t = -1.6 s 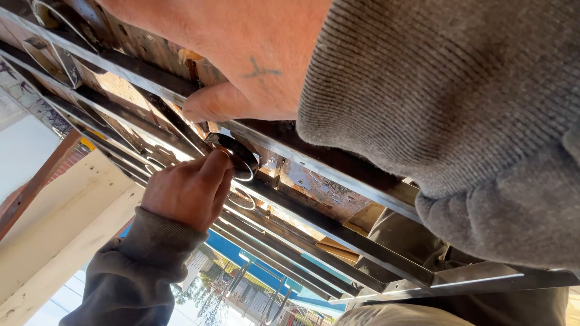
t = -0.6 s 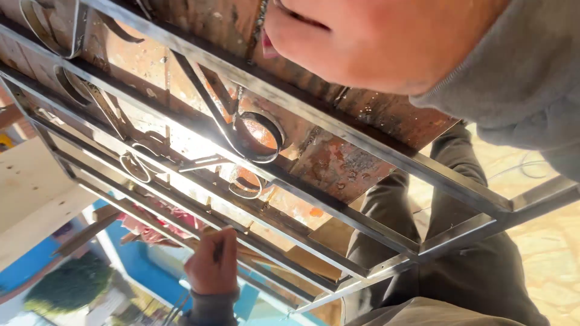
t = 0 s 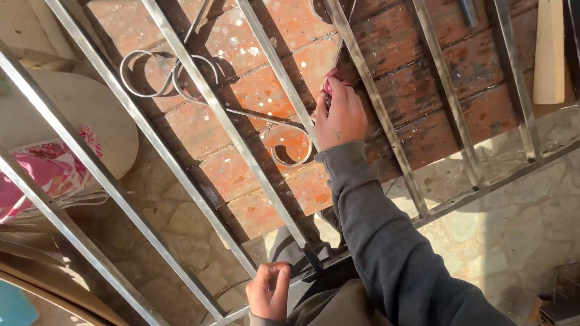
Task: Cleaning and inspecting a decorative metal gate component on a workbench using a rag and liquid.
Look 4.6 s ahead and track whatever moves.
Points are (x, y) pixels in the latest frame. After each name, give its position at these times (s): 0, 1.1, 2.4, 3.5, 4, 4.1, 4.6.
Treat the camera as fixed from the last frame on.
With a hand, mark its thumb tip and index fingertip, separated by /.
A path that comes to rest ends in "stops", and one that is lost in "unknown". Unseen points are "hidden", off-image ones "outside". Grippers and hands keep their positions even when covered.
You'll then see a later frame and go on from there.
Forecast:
pink and white checked rag: (330, 84) (537, 98) hidden hidden (527, 82) stops
small dark piece of sandpaper: hidden (346, 169) (339, 70) (338, 75) (337, 68) (338, 54) outside
left hand: (285, 266)/(283, 265) (346, 167)/(337, 166) (341, 72)/(341, 73) (339, 70)/(339, 75) (336, 75)/(336, 77) (336, 65)/(336, 69) outside
right hand: (319, 93)/(329, 78) (576, 102)/(577, 82) (423, 34)/outside (433, 30)/(421, 1) (429, 27)/outside (429, 27)/outside outside

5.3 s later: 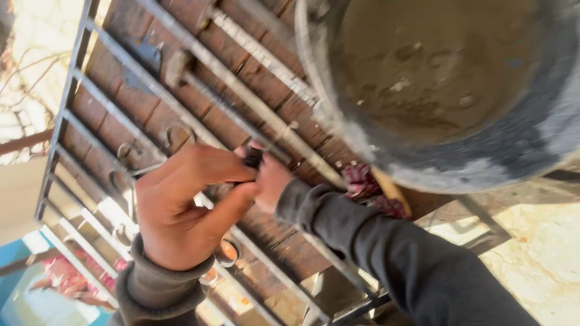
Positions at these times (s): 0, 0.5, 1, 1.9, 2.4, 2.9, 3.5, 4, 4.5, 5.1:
small dark piece of sandpaper: (252, 158) (201, 256) (203, 236) (203, 244) (206, 234) (200, 221) hidden hidden hidden hidden
left hand: (256, 191)/(246, 175) (207, 247)/(202, 247) (206, 233)/(201, 239) (206, 231)/(201, 239) (209, 232)/(204, 240) (207, 224)/(200, 231) (203, 230)/(191, 231) (200, 238)/(190, 240) (204, 243)/(186, 245) (204, 226)/(189, 227)
right hand: (267, 165)/(245, 143) (249, 195)/(220, 176) (251, 192)/(221, 174) (251, 192)/(224, 172) (253, 194)/(226, 173) (251, 188)/(226, 174) (247, 193)/(220, 176) unknown

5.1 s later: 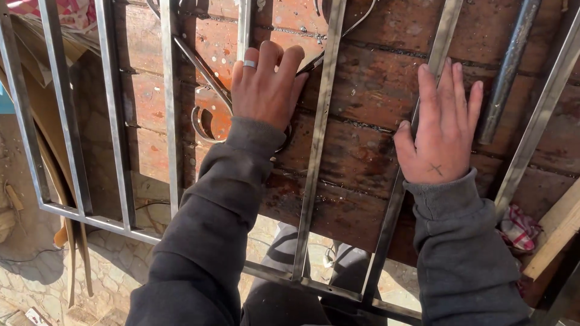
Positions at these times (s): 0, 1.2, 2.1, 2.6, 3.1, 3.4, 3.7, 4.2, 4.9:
pink and white checked rag: (518, 228) (518, 228) (518, 228) (518, 228) (518, 228) (518, 228) (518, 228) (518, 228) (400, 216)
small dark piece of sandpaper: hidden (271, 86) (284, 77) (272, 80) (271, 87) (263, 97) (264, 71) (255, 73) (210, 83)
left hand: (296, 76)/(287, 56) (275, 93)/(262, 90) (283, 79)/(274, 73) (274, 89)/(261, 82) (282, 87)/(269, 77) (278, 93)/(268, 77) (258, 82)/(250, 70) (249, 86)/(243, 73) (201, 85)/(198, 74)
right hand: (409, 124)/(427, 67) (405, 118)/(429, 65) (406, 121)/(425, 71) (402, 121)/(424, 68) (404, 122)/(426, 65) (405, 125)/(426, 70) (406, 121)/(427, 64) (396, 120)/(444, 68) (420, 240)/(423, 237)

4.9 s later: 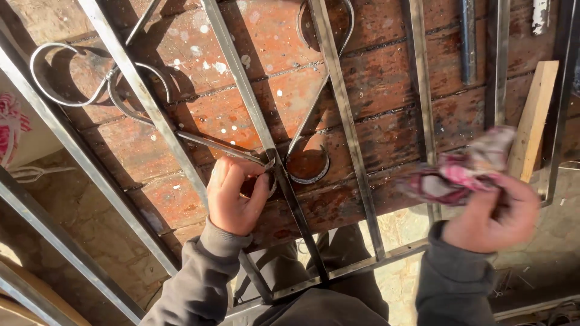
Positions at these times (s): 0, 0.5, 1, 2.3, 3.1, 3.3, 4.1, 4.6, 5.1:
pink and white checked rag: (458, 174) (328, 101) (343, 200) hidden hidden hidden hidden hidden hidden
small dark piece of sandpaper: (269, 168) (243, 214) (243, 193) hidden hidden hidden hidden hidden hidden
left hand: (260, 174)/(257, 168) (236, 221)/(232, 218) (236, 201)/(230, 195) (339, 143)/(349, 140) (317, 142)/(323, 140) (314, 133)/(319, 129) (310, 133)/(316, 131) (311, 146)/(323, 145) (316, 140)/(331, 141)
right hand: (494, 185)/(495, 182) (300, 133)/(312, 105) (353, 217)/(350, 203) (355, 151)/(371, 122) (355, 162)/(370, 129) (355, 163)/(367, 130) stops

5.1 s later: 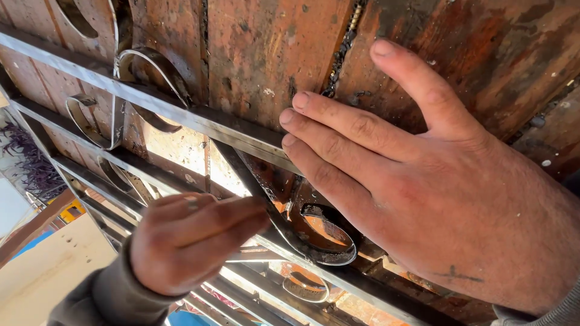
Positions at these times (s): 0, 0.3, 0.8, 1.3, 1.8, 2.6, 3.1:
left hand: (234, 229)/(257, 212) (251, 235)/(273, 220) (243, 226)/(268, 201) (238, 212)/(257, 189) (241, 216)/(264, 192) (256, 219)/(274, 198) (246, 202)/(259, 181)

